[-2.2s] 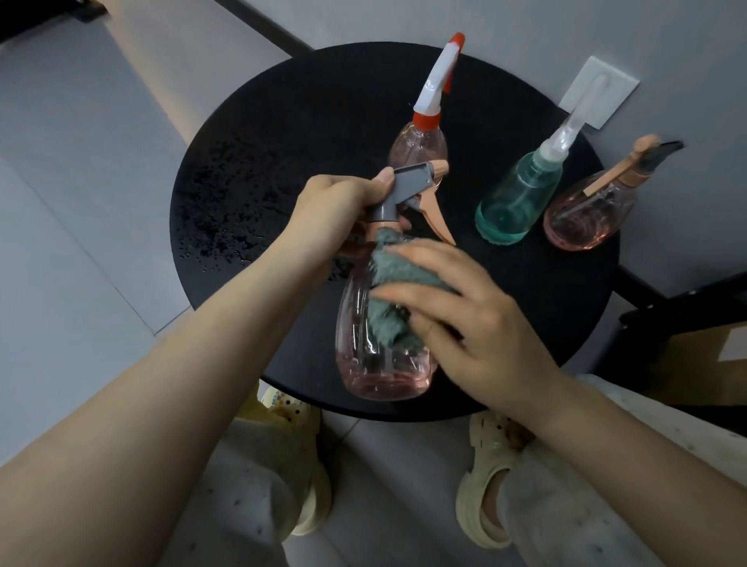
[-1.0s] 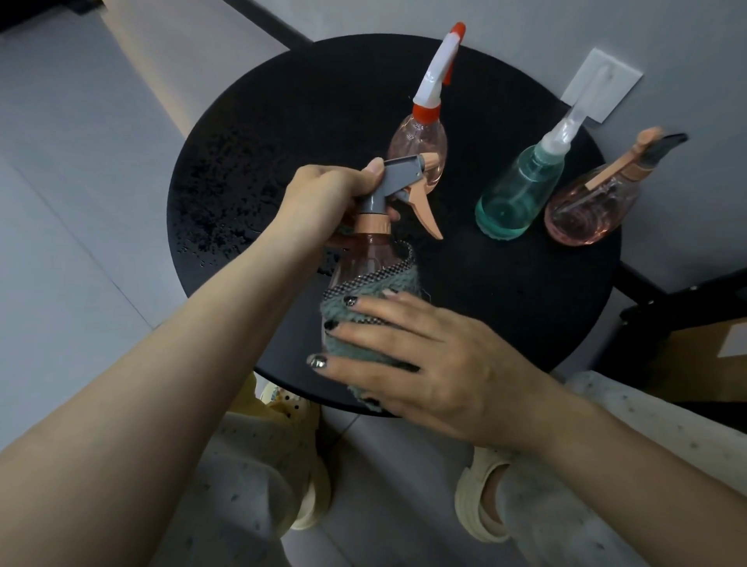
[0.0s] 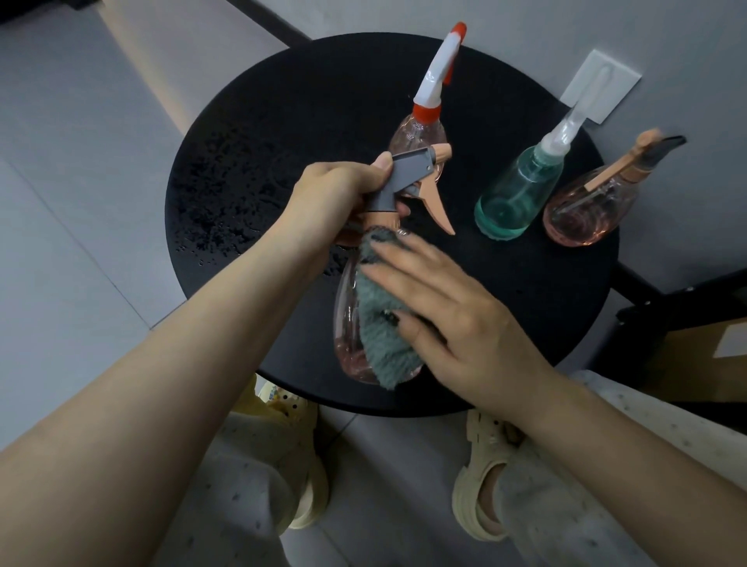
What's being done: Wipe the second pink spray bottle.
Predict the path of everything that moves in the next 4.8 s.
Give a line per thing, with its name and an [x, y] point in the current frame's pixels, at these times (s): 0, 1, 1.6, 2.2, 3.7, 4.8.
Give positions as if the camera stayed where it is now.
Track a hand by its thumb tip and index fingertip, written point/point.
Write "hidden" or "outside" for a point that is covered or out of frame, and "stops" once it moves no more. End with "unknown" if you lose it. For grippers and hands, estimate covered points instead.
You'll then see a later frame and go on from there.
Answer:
pink spray bottle with gray and peach trigger: [377, 283] [367, 286] [370, 280] [367, 275] [362, 265] [394, 258]
green cleaning cloth: [391, 309] [393, 305] [397, 303] [375, 317] [383, 310] [437, 283]
left hand: [393, 155]/[408, 188] [386, 159]/[396, 190] [383, 153]/[399, 183] [372, 146]/[386, 175] [358, 138]/[373, 162] [425, 178]/[404, 194]
right hand: [396, 304]/[367, 256] [384, 311]/[371, 249] [396, 302]/[372, 249] [389, 342]/[348, 325] [388, 335]/[359, 301] [377, 325]/[432, 222]

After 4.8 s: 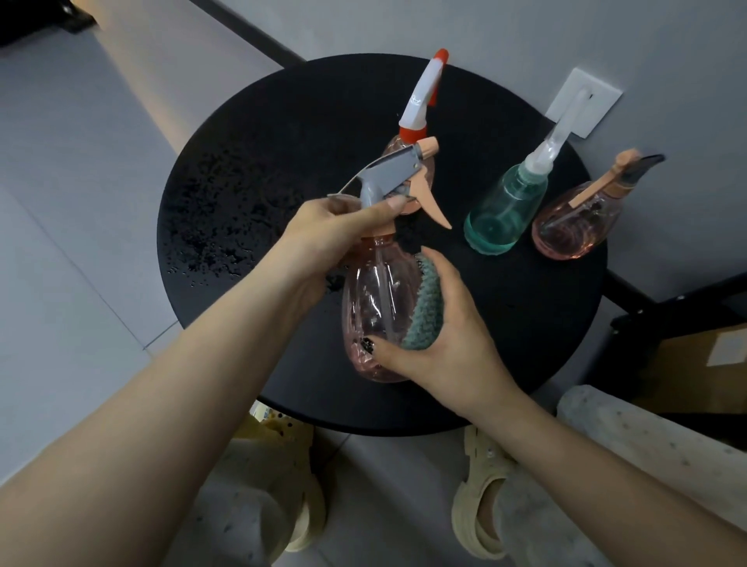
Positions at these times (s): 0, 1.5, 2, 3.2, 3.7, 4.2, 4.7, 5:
pink spray bottle with gray and peach trigger: [382, 281] [369, 253] [375, 284] [362, 263] [372, 287] [371, 276] [361, 275] [374, 280]
green cleaning cloth: [425, 304] [378, 308] [406, 316] [373, 316] [415, 305] [385, 321] [364, 324] [382, 327]
left hand: [409, 202]/[390, 217] [371, 168]/[376, 182] [416, 205]/[393, 219] [392, 149]/[376, 192] [406, 181]/[379, 217] [401, 160]/[380, 202] [390, 165]/[365, 214] [410, 175]/[372, 220]
right hand: [365, 348]/[418, 243] [389, 337]/[352, 322] [403, 297]/[389, 249] [374, 351]/[347, 314] [408, 273]/[398, 224] [387, 338]/[360, 299] [365, 360]/[336, 332] [378, 333]/[354, 297]

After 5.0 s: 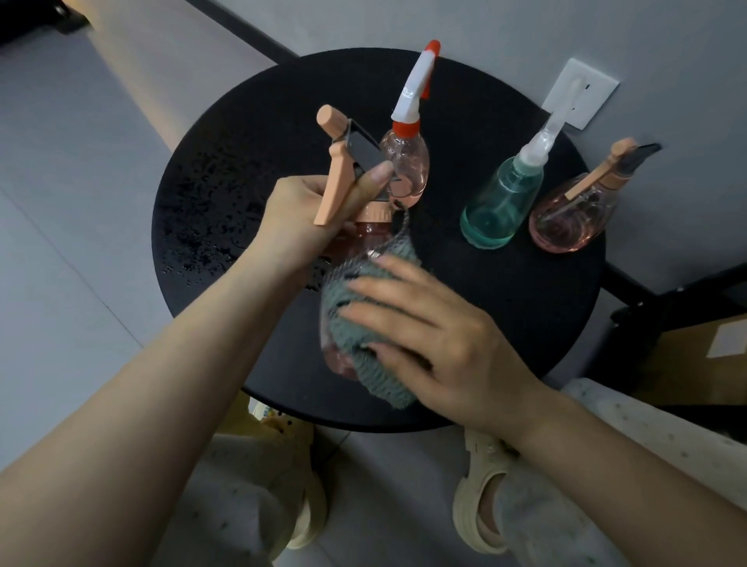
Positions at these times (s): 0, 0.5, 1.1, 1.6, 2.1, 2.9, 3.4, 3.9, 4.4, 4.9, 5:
pink spray bottle with gray and peach trigger: [366, 276] [349, 254] [357, 292] [358, 289] [344, 254] [354, 253] [360, 244] [368, 254] [357, 254] [371, 264] [362, 255]
green cleaning cloth: [376, 323] [369, 312] [376, 328] [366, 338] [370, 322] [419, 335] [424, 291] [382, 293] [370, 314] [423, 291] [411, 299]
left hand: [401, 168]/[364, 214] [364, 136]/[354, 176] [407, 182]/[379, 229] [407, 183]/[369, 232] [356, 139]/[357, 162] [355, 133]/[365, 145] [393, 166]/[376, 181] [388, 178]/[395, 196] [376, 176]/[395, 199] [395, 184]/[406, 199] [383, 175]/[400, 196]
right hand: [371, 329]/[347, 293] [370, 333]/[347, 294] [368, 324]/[348, 278] [358, 354]/[337, 321] [360, 359]/[347, 283] [385, 296]/[370, 262] [374, 288]/[401, 217] [374, 338]/[350, 281] [372, 366]/[340, 307] [424, 265]/[408, 204] [418, 283]/[395, 225]

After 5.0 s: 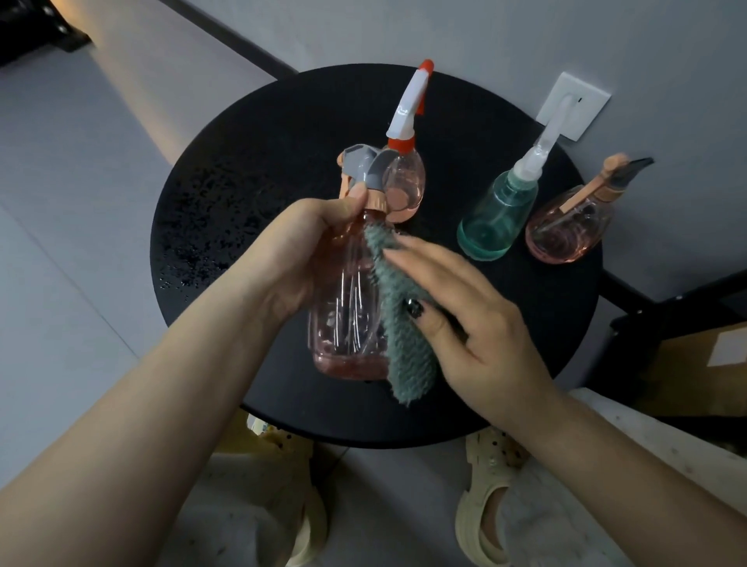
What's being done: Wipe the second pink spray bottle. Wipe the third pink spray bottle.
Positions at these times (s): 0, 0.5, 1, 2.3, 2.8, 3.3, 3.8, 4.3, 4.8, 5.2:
pink spray bottle with gray and peach trigger: [358, 274] [374, 277] [428, 271] [553, 271] [564, 276] stops
pink spray bottle with white and red trigger: [400, 166] [400, 166] [400, 166] [400, 166] [402, 162] [392, 174] [353, 247] [365, 315] [334, 327] [364, 345]
green cleaning cloth: [407, 318] [433, 306] [491, 320] [559, 334] [449, 225] [436, 214] [451, 232] [399, 291] [327, 374] [383, 339]
left hand: [378, 194]/[395, 215] [391, 198]/[414, 217] [462, 213]/[468, 222] [549, 231]/[538, 222] [409, 145]/[371, 126] [405, 127]/[401, 134] [342, 155]/[349, 171] [372, 193]/[369, 231] [344, 220]/[327, 251] [366, 227]/[352, 268]
right hand: [414, 302]/[390, 245] [433, 281]/[417, 222] [498, 293]/[489, 250] [567, 303]/[564, 267] [464, 196]/[470, 163] [452, 189]/[457, 159] [465, 193]/[455, 152] [405, 272]/[374, 233] [348, 403]/[315, 389] [385, 318]/[357, 286]

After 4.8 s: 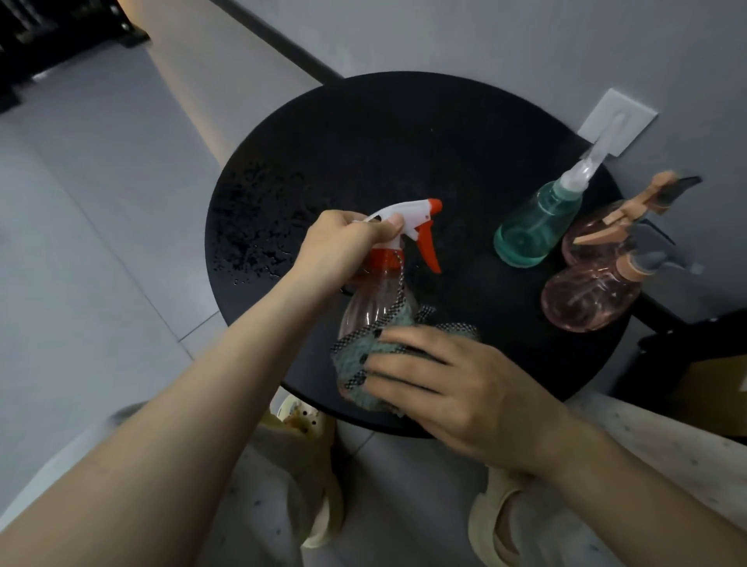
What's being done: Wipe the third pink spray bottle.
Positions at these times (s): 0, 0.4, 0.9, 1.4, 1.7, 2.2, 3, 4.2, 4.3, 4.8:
pink spray bottle with white and red trigger: [381, 316] [406, 335] [398, 331] [391, 318] [394, 316] [391, 308] [386, 304] [394, 304] [399, 306] [381, 283]
green cleaning cloth: [379, 355] [436, 326] [395, 373] [408, 336] [394, 362] [400, 327] [407, 325] [420, 331] [437, 315] [405, 357]
left hand: [401, 217]/[384, 244] [422, 224]/[405, 261] [428, 222]/[412, 260] [405, 205]/[406, 239] [406, 204]/[407, 240] [400, 196]/[411, 238] [397, 187]/[407, 232] [411, 186]/[408, 239] [417, 189]/[414, 245] [384, 168]/[393, 198]
right hand: [397, 384]/[367, 368] [440, 307]/[415, 277] [403, 389]/[380, 372] [412, 365]/[393, 318] [408, 379]/[382, 360] [409, 355]/[385, 321] [409, 342]/[391, 309] [421, 315]/[408, 286] [434, 298]/[420, 263] [414, 366]/[392, 348]

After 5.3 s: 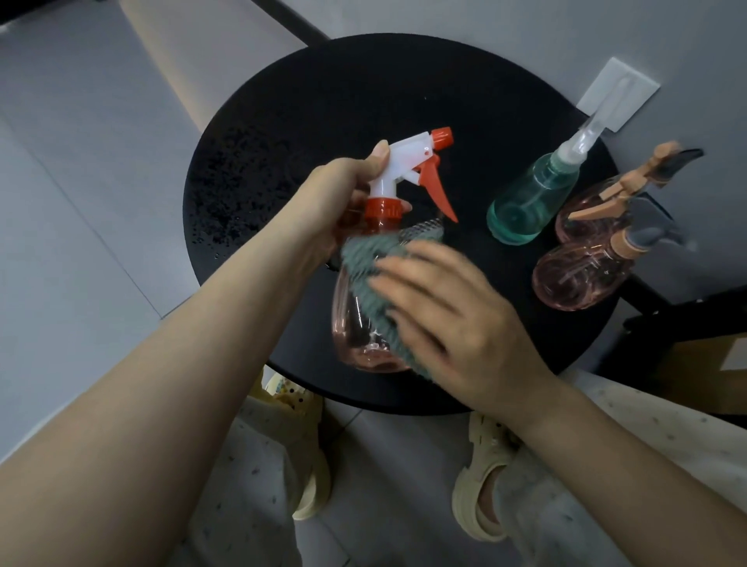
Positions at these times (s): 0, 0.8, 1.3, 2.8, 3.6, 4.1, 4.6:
pink spray bottle with white and red trigger: [376, 270] [375, 269] [382, 270] [374, 266] [379, 265] [378, 267] [396, 267]
green cleaning cloth: [388, 292] [401, 298] [419, 297] [369, 307] [375, 306] [392, 279] [435, 280]
left hand: [392, 144]/[392, 184] [391, 140]/[398, 179] [398, 142]/[407, 179] [421, 158]/[395, 193] [428, 160]/[419, 198] [429, 160]/[419, 206] [440, 158]/[412, 194]
right hand: [394, 298]/[375, 264] [404, 302]/[388, 257] [418, 279]/[404, 236] [378, 348]/[343, 328] [383, 338]/[350, 319] [393, 310]/[372, 276] [439, 261]/[428, 220]

